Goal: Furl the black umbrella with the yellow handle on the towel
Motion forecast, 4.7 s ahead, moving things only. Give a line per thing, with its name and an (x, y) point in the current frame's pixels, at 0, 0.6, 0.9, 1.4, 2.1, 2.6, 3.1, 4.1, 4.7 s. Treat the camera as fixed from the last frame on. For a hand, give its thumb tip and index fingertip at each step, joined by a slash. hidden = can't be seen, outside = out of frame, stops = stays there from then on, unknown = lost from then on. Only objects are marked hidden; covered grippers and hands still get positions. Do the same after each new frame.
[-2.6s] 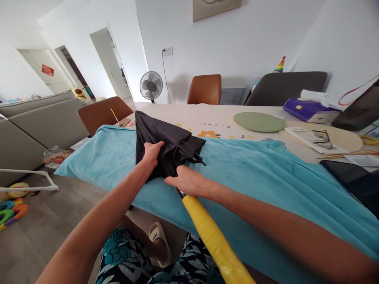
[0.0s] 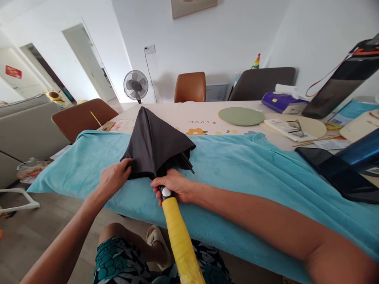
black umbrella with yellow handle: (160, 158) (170, 157) (170, 156) (164, 157) (165, 156) (167, 156) (166, 158) (158, 158) (159, 156)
left hand: (130, 165)/(131, 158) (164, 162)/(173, 144) (150, 166)/(168, 158) (148, 171)/(162, 162) (150, 172)/(164, 159) (155, 171)/(165, 158) (149, 172)/(165, 154) (154, 166)/(157, 153) (140, 161)/(144, 159)
right hand: (151, 186)/(156, 187) (151, 186)/(154, 184) (150, 187)/(154, 183) (152, 187)/(155, 187) (154, 180)/(155, 185) (154, 183)/(157, 185) (162, 188)/(167, 184) (156, 185)/(160, 185) (159, 174)/(163, 176)

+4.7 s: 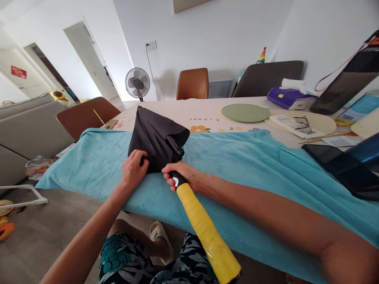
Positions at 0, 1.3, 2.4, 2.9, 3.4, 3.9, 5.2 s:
left hand: (143, 159)/(147, 156) (111, 122)/(116, 112) (157, 164)/(166, 159) (153, 167)/(161, 163) (161, 156)/(166, 150) (168, 137)/(169, 139) (110, 166)/(116, 163)
right hand: (162, 172)/(166, 173) (160, 178)/(163, 179) (160, 177)/(161, 176) (159, 172)/(161, 176) (159, 179)/(162, 179) stops

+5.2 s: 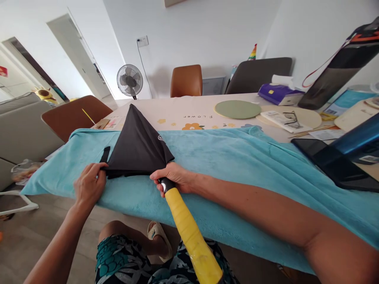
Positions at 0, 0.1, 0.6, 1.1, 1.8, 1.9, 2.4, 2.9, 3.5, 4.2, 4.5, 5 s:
black umbrella with yellow handle: (152, 156) (152, 155) (151, 155) (155, 154) (151, 142) (151, 142) (151, 142) (148, 135) (143, 133) (161, 150) (164, 157) (154, 156)
left hand: (102, 168)/(108, 164) (105, 170)/(110, 166) (108, 170)/(114, 168) (143, 167)/(151, 159) (157, 160)/(165, 154) (157, 160)/(165, 155) (154, 158)/(161, 157) (171, 160)/(164, 155) (165, 143)/(164, 144) (167, 154)/(162, 138) (159, 150)/(158, 141) (154, 143)/(148, 134)
right hand: (151, 178)/(157, 180) (151, 176)/(158, 179) (152, 176)/(158, 178) (153, 178)/(157, 178) (155, 171)/(155, 173) (154, 172)/(155, 173) (152, 180)/(156, 179) (150, 183)/(155, 181) (148, 179)/(153, 176) (148, 191)/(153, 186) (150, 191)/(155, 186) (148, 184)/(151, 185)

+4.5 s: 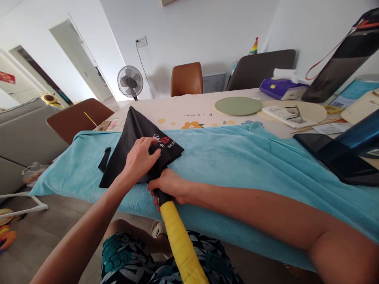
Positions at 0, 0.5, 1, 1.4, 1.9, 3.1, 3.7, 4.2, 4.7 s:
black umbrella with yellow handle: (162, 156) (153, 156) (149, 153) (143, 150) (145, 147) (139, 148) stops
left hand: (157, 150)/(157, 141) (152, 143)/(147, 134) (142, 137)/(141, 131) (136, 136)/(134, 131) (137, 136)/(139, 132) (101, 126)/(104, 124) (99, 159)/(99, 153) (101, 160)/(103, 156) (99, 160)/(100, 155)
right hand: (148, 190)/(153, 185) (147, 183)/(149, 184) (143, 181)/(145, 182) (142, 176)/(143, 177) (142, 174)/(143, 177) (140, 172)/(143, 177) (143, 162)/(144, 176) (142, 167)/(144, 175) (142, 168)/(144, 174)

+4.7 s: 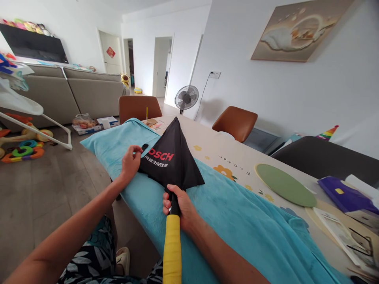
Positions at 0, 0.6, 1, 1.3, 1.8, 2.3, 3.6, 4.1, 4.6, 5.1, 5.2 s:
black umbrella with yellow handle: (174, 166) (186, 160) (182, 165) (178, 167) (178, 175) (179, 158) (177, 169) (177, 167) stops
right hand: (168, 185)/(167, 194) (180, 173)/(180, 179) (175, 182)/(174, 185) (169, 185)/(169, 192) (169, 186)/(171, 190) (169, 187)/(171, 189) (168, 187)/(170, 191) (169, 186)/(171, 191) (176, 180)/(172, 186) (173, 181)/(174, 186) (172, 182)/(174, 187)

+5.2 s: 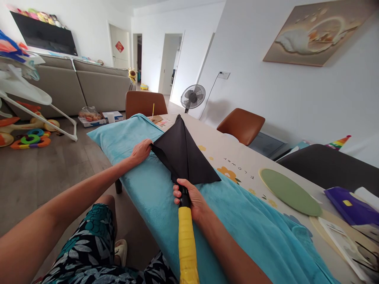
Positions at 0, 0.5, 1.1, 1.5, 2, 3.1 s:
black umbrella with yellow handle: (183, 163) (182, 164) (183, 156) (183, 154) (182, 153) (183, 160)
left hand: (149, 146)/(152, 148) (147, 143)/(153, 144) (173, 185)/(194, 170) (179, 176)/(191, 177) (182, 175)/(189, 173) (167, 173)/(176, 162)

